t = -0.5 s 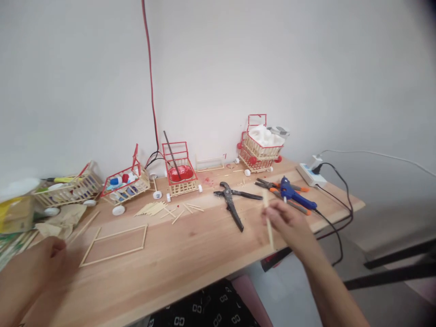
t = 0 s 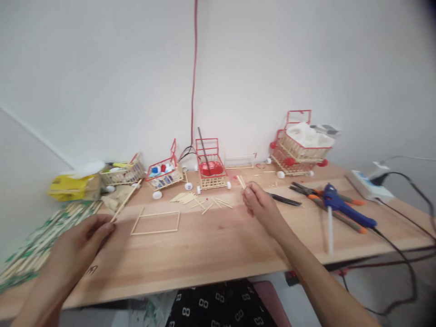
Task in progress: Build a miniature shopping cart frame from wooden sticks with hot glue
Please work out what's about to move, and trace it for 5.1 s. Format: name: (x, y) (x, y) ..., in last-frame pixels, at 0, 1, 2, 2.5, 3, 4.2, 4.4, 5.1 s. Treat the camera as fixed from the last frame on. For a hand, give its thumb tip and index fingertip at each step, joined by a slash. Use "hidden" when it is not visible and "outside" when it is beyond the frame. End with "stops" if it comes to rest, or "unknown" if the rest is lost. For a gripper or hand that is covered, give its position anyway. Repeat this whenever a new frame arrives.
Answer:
thin wooden stick: (126, 202) (131, 229) (129, 227) (130, 227) (131, 227) (134, 227) stops
pair of wooden sticks: (242, 183) (155, 193) (134, 203) (136, 203) stops
left hand: (111, 224)/(111, 222) (122, 254)/(129, 251) (118, 249)/(125, 241) (123, 240)/(129, 240) (124, 240)/(128, 241) (126, 244)/(131, 242) (127, 244)/(128, 242) (128, 244)/(129, 246)
right hand: (246, 189)/(247, 200) (161, 201)/(158, 204) (145, 206)/(145, 209) (143, 207)/(147, 209) (144, 207)/(148, 209) (144, 207)/(151, 211) stops

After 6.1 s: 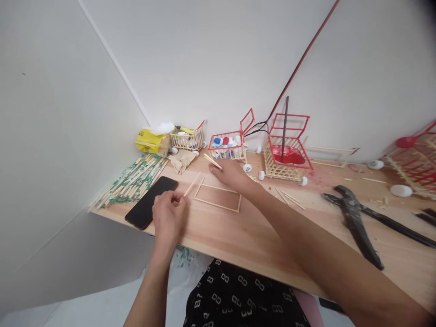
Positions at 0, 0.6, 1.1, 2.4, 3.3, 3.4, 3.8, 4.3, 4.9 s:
dark metal cutting pliers: (358, 216) (358, 216) (360, 206) (335, 233) (335, 236) (335, 237) (333, 237) (320, 235) (308, 232)
thin wooden stick: (190, 187) (237, 181) (280, 178) (344, 199) (342, 204) (341, 204) (338, 208) (311, 210) (290, 214)
pair of wooden sticks: (213, 162) (286, 186) (295, 197) stops
left hand: (181, 199)/(182, 200) (229, 196)/(225, 200) (272, 192)/(263, 196) (319, 212)/(311, 215) (322, 215)/(310, 218) (320, 216)/(309, 218) (316, 221)/(312, 220) (292, 225)/(292, 234) (279, 228)/(275, 225)
right hand: (212, 168)/(213, 173) (291, 192)/(288, 186) (327, 211)/(346, 191) (364, 269)/(345, 261) (357, 266)/(344, 265) (357, 267)/(345, 266) (349, 261)/(362, 282) (334, 254)/(341, 272) (314, 249)/(342, 274)

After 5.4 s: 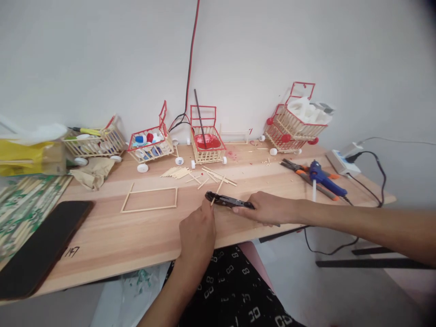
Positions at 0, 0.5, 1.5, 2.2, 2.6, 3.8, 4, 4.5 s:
dark metal cutting pliers: (230, 201) (227, 203) (256, 180) (277, 174) (281, 171) stops
thin wooden stick: (212, 203) (212, 203) (201, 193) (207, 185) (208, 177) (216, 181) (219, 175) (224, 168)
short wooden stick: (220, 184) (220, 184) (220, 184) (220, 184) hidden (217, 180) (221, 172) (225, 165)
left hand: (210, 208)/(209, 205) (210, 209)/(208, 203) (200, 199)/(201, 203) (214, 177)/(209, 182) (212, 170)/(208, 173) (219, 176)/(211, 175) (220, 182)/(221, 185) (225, 184)/(225, 186)
right hand: (231, 212)/(255, 222) (231, 213)/(249, 218) (257, 189)/(269, 198) (258, 181)/(275, 168) (225, 172)/(221, 171) (211, 173)/(215, 173) (216, 166)/(221, 167) (221, 158)/(224, 162)

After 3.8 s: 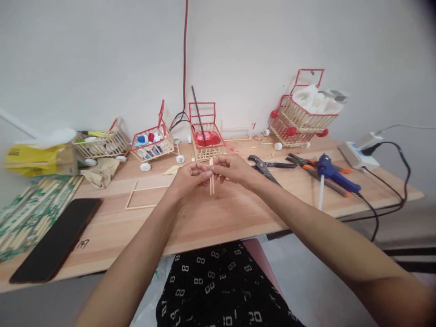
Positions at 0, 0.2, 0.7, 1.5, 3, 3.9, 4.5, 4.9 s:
thin wooden stick: (211, 179) (214, 173) (218, 166) (218, 167) hidden (123, 176) stops
short wooden stick: (213, 177) (217, 169) (221, 162) (220, 163) (221, 158) (233, 158) (226, 160) (219, 170)
left hand: (215, 173)/(208, 173) (216, 180)/(218, 183) (221, 181)/(222, 183) (221, 184)/(222, 184) (192, 170)/(192, 174) (178, 172)/(183, 170) (198, 172)/(200, 172) (217, 169)/(215, 168)
right hand: (208, 171)/(212, 171) (212, 164)/(218, 165) (217, 155)/(221, 159) (216, 158)/(218, 160) (221, 152)/(219, 157) (234, 146)/(230, 153) (225, 153)/(224, 159) (216, 161)/(219, 165)

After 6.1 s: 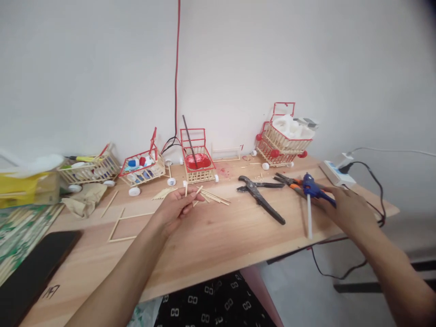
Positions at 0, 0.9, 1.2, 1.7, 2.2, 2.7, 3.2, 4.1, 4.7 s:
blue hot glue gun: (314, 189) (273, 186) (253, 184) (233, 182) (238, 188) (239, 188) (238, 190) stops
short wooden stick: (186, 190) (183, 188) (182, 188) (178, 189) (190, 197) (194, 196) (175, 186) (178, 190) (184, 193)
left hand: (200, 193)/(200, 194) (198, 192)/(198, 195) (197, 191)/(199, 194) (192, 192)/(191, 196) (191, 203)/(189, 208) (192, 204)/(192, 208) (180, 193)/(176, 200) (182, 197)/(183, 199) (187, 200)/(191, 195)

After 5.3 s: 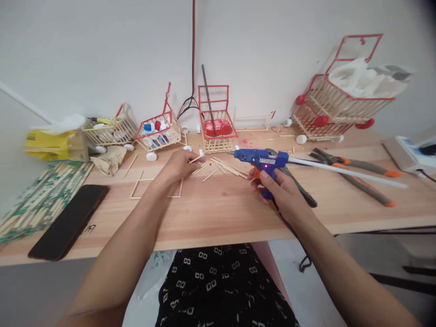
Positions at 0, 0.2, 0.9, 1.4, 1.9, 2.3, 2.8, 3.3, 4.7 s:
blue hot glue gun: (264, 163) (264, 164) (264, 162) (269, 165) (262, 163) (261, 165) (263, 165) (263, 166) (270, 171)
short wooden stick: (196, 159) (194, 157) (204, 160) (198, 155) (200, 163) (205, 162) (201, 161) (204, 162) (204, 159)
left hand: (201, 165)/(205, 163) (198, 165)/(202, 164) (200, 166)/(201, 170) (213, 162)/(213, 164) (204, 170)/(203, 175) (211, 170)/(207, 174) (204, 170)/(205, 173) (205, 172)/(208, 175) (215, 168)/(216, 168)
right hand: (260, 171)/(252, 175) (260, 171)/(252, 175) (259, 172)/(252, 175) (261, 175)/(255, 181) (257, 172)/(253, 177) (256, 173)/(252, 180) (258, 173)/(253, 180) (258, 173)/(253, 180) (263, 180)/(259, 189)

